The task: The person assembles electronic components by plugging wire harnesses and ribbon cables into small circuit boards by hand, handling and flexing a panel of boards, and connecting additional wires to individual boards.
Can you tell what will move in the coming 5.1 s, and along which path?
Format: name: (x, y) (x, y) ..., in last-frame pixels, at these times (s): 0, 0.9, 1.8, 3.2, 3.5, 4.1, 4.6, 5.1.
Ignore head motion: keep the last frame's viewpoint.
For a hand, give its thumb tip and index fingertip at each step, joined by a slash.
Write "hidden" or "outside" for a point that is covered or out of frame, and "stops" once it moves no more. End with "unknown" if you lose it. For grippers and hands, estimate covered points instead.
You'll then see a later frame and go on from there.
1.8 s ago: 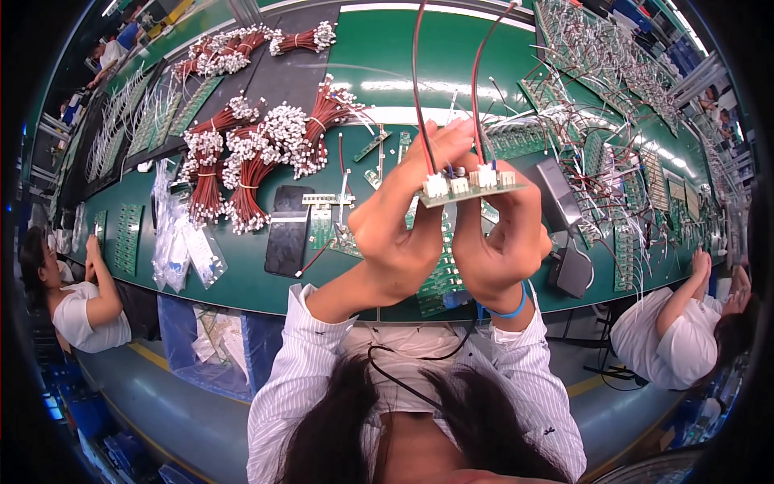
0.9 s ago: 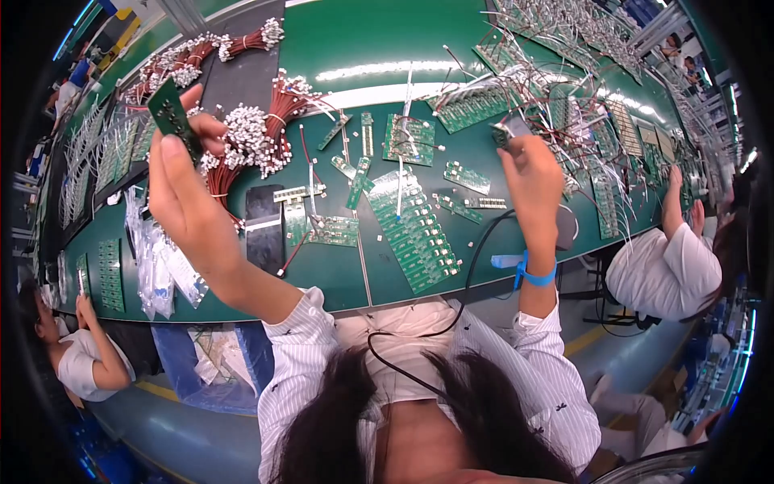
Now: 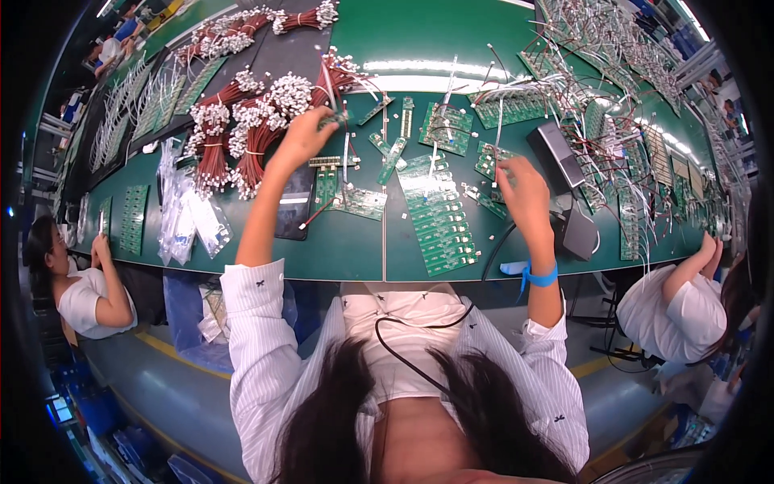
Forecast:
small green circuit board with red wire and ribbon cable: (334, 119) (340, 135) stops
small green circuit board with red wire and ribbon cable: (358, 209) (358, 209) (358, 209) (434, 196) (410, 208) (407, 227) (410, 252) (385, 263)
small green circuit board with red wire and ribbon cable: (363, 196) (363, 196) (363, 196) (442, 209) (427, 229) (427, 222) (432, 246) (430, 244)
narrow green circuit board with buttons: (333, 161) (324, 154) (299, 165) hidden (350, 184) stops
left hand: (334, 126)/(330, 115) (333, 157)/(326, 151) (317, 168)/(312, 164) (352, 187)/(349, 178) (409, 213)/(415, 204) (410, 238)/(421, 207) (402, 244)/(421, 215) (395, 241)/(400, 215)
right hand: (501, 172)/(505, 170) (460, 238)/(461, 234) (402, 224)/(400, 210) (445, 186)/(432, 197) (429, 209)/(417, 223) (424, 238)/(419, 219) (428, 251)/(425, 229) (431, 251)/(431, 237)

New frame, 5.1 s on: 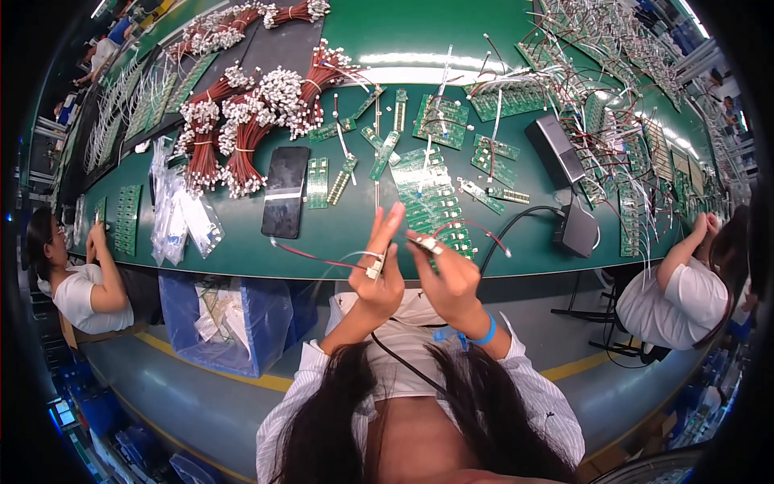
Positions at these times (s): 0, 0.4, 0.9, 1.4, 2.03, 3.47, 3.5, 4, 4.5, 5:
small green circuit board with red wire and ribbon cable: (377, 264) (347, 206) (422, 235) (423, 252) (416, 239) (394, 222) (393, 223) (373, 247) (402, 221) (439, 188)
small green circuit board with red wire and ribbon cable: (423, 243) (533, 174) (517, 172) stops
narrow green circuit board with buttons: (342, 179) (342, 179) (342, 179) (342, 179) (342, 179) (351, 174) (351, 172) (334, 214) (365, 218) (398, 149)
left hand: (388, 240)/(392, 213) (355, 218)/(367, 205) (402, 246)/(406, 229) (402, 251)/(413, 238) (395, 245)/(408, 228) (354, 182)/(347, 173) (352, 181)/(345, 175) (390, 224)/(368, 176) (417, 212)/(402, 185) (449, 151)/(448, 126)
right hand: (425, 249)/(425, 235) (534, 186)/(542, 179) (439, 226)/(426, 218) (426, 236)/(417, 231) (452, 183)/(444, 169) (432, 175)/(422, 171) (433, 178)/(423, 174) (424, 165)/(414, 162) (415, 138)/(406, 131) (458, 108)/(451, 94)

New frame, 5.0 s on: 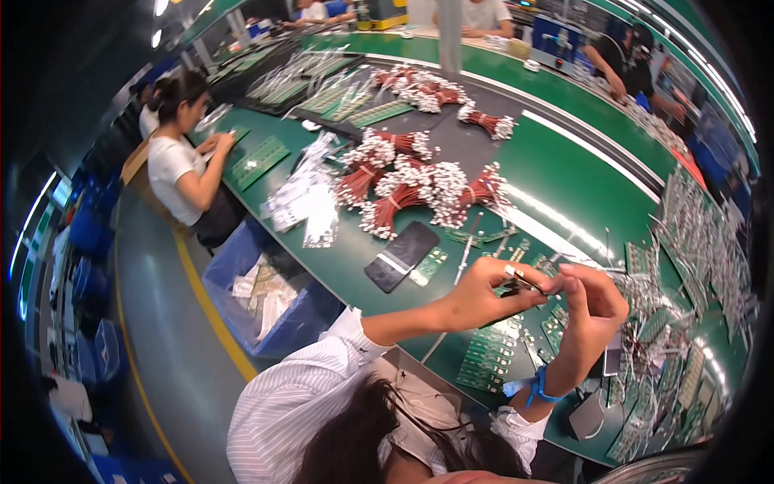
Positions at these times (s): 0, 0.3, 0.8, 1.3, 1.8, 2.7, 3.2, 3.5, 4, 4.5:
small green circuit board with red wire and ribbon cable: (524, 318) (542, 313) (543, 307) (544, 301) (544, 295) hidden hidden hidden hidden (543, 285)
narrow green circuit board with buttons: (514, 282) (550, 265) (552, 247) (542, 209) (547, 192) (581, 235) (506, 166) (524, 188) (538, 207) (540, 201)
left hand: (539, 301)/(548, 285) (564, 289)/(575, 278) (560, 287)/(556, 286) (551, 234)/(566, 247) (540, 206)/(552, 214) (547, 242)/(574, 226) (507, 170)/(517, 162) (532, 212)/(533, 202) (545, 239)/(542, 228) (527, 197)/(556, 210)
right hand: (561, 277)/(562, 266) (600, 273)/(600, 265) (505, 330)/(501, 317) (512, 288)/(512, 280) (552, 260)/(549, 251) (572, 250)/(579, 245) (493, 261)/(498, 262) (498, 258)/(514, 243) (531, 261)/(545, 242) (574, 254)/(565, 259)

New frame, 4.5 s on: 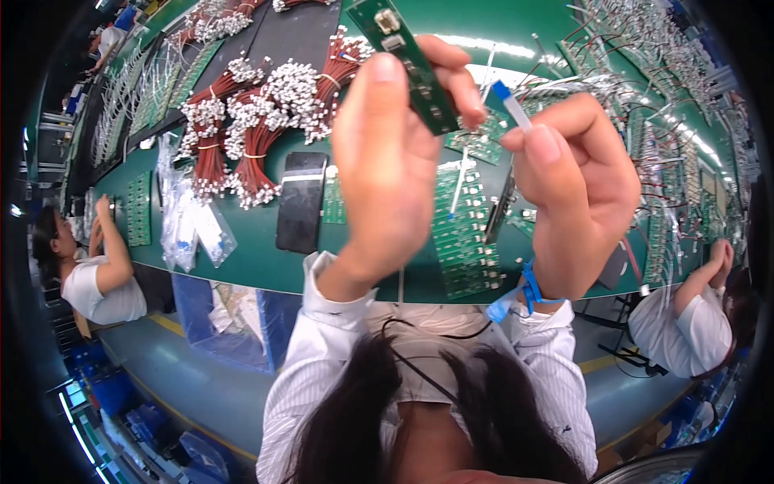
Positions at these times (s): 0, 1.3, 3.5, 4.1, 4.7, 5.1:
narrow green circuit board with buttons: (405, 63) (475, 51) (531, 79) (533, 80) (532, 84) (523, 82)
left hand: (384, 59)/(458, 50) (432, 62)/(454, 12) (488, 87)/(471, 38) (491, 89)/(479, 40) (496, 94)/(481, 43) (494, 96)/(464, 53)
right hand: (539, 130)/(520, 138) (544, 105)/(547, 88) (535, 103)/(544, 94) (528, 102)/(540, 83) (529, 102)/(539, 85) (523, 103)/(530, 89)

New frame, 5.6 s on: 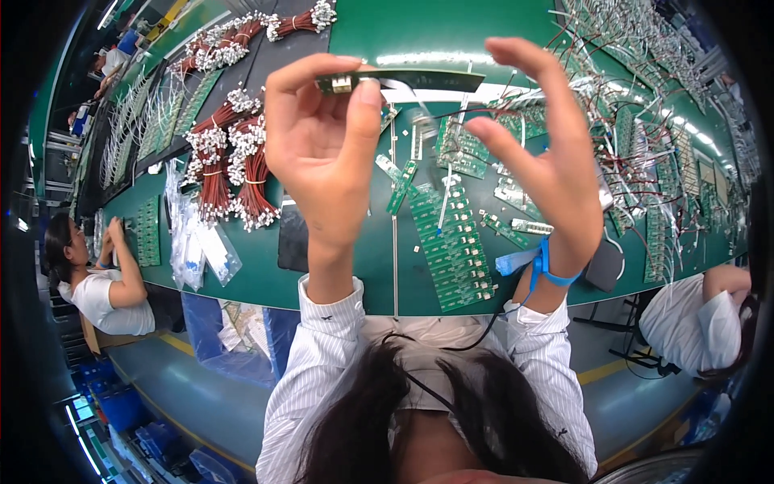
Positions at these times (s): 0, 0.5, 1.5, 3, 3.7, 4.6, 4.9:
small green circuit board with red wire and ribbon cable: (426, 131) (424, 133) (461, 149) hidden hidden hidden hidden
narrow green circuit board with buttons: (400, 82) (390, 81) (359, 78) (408, 94) (394, 107) hidden hidden
left hand: (382, 87)/(347, 55) (364, 85)/(339, 59) (328, 76)/(324, 58) (427, 108)/(414, 75) (406, 110)/(396, 79) (306, 103)/(373, 70) (320, 107)/(382, 81)
right hand: (481, 121)/(508, 55) (446, 110)/(458, 63) (526, 85)/(472, 78) (452, 113)/(461, 98) (437, 129)/(448, 105) (729, 254)/(726, 252) (725, 259)/(721, 261)

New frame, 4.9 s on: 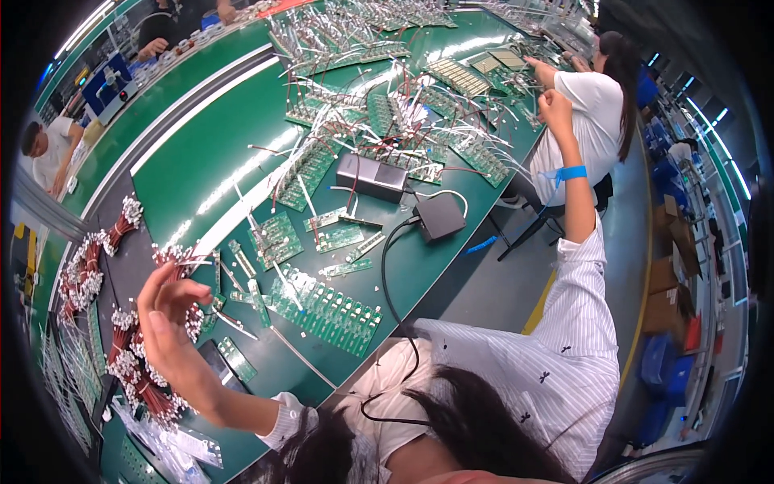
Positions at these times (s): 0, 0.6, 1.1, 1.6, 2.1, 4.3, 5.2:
small green circuit board with red wire and ribbon cable: (362, 221) (362, 221) (362, 221) (346, 201) (231, 249) (289, 266) (278, 279)
narrow green circuit board with white socket: (259, 302) (259, 302) (259, 302) (259, 302) hidden (210, 255) (167, 285)
left hand: (149, 309)/(169, 266) (153, 305)/(172, 267) (120, 332)/(134, 292) (158, 319)/(174, 299) (222, 262)/(209, 231) (225, 240)/(216, 236) (192, 262)/(170, 218)
right hand: (539, 96)/(539, 101) (524, 123)/(526, 120) (406, 196)/(405, 187) (363, 212)/(366, 207) (269, 242)/(254, 225) (292, 159)/(271, 193) (267, 194)/(263, 224)

